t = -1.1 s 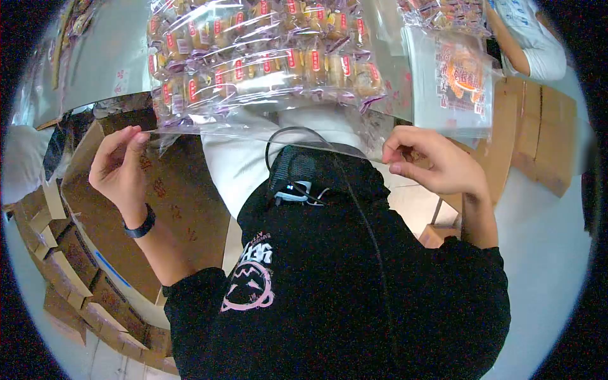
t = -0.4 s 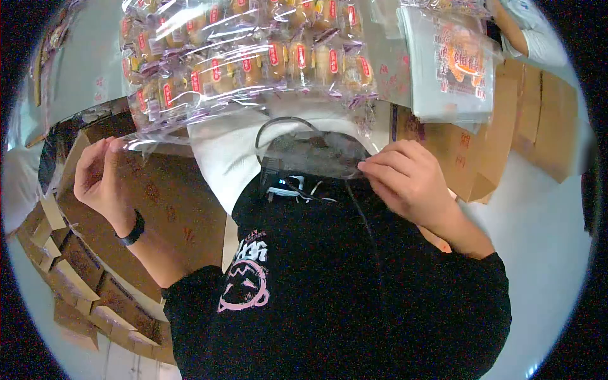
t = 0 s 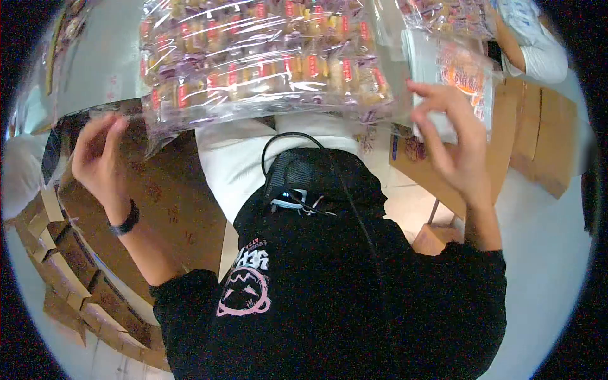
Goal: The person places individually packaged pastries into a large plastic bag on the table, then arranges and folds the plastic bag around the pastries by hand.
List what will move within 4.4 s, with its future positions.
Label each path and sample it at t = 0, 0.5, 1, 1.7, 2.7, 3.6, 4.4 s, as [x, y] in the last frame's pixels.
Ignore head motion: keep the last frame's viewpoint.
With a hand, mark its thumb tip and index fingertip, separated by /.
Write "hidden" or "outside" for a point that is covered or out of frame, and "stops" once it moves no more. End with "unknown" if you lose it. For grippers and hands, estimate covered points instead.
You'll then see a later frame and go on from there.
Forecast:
large clear plastic bag of packaged pastries: [261, 49] [234, 20] outside outside outside outside outside
left hand: [117, 122]/[109, 115] [137, 80]/[128, 85] [138, 47]/[133, 51] [135, 16]/[135, 21] [150, 120]/[145, 131] [347, 25]/[339, 30] [156, 117]/[165, 123]
right hand: [415, 114]/[418, 107] [376, 46]/[383, 43] [356, 7]/outside outside [373, 22]/[373, 9] [369, 46]/[367, 44] [180, 107]/[171, 102]

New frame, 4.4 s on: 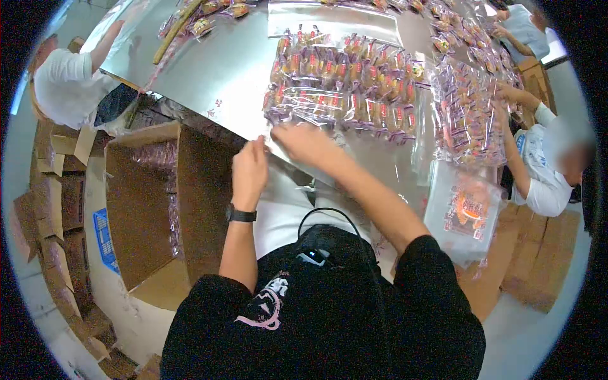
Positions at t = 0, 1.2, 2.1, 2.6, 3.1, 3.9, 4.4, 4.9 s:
large clear plastic bag of packaged pastries: [342, 86] [344, 83] [355, 101] [348, 87] [346, 78] [338, 96] [328, 118] [331, 119]
left hand: [264, 139]/[261, 147] [255, 188]/[274, 162] [257, 117]/[252, 117] [286, 75]/[285, 72] [282, 52]/[280, 59] [267, 74]/[270, 81] [258, 101]/[257, 100] [263, 102]/[250, 108]
right hand: [281, 144]/[276, 136] [377, 213]/[374, 180] [435, 161]/[438, 161] [412, 100]/[420, 107] [412, 74]/[407, 75] [407, 101]/[403, 101] [404, 131]/[403, 129] [400, 133]/[409, 143]

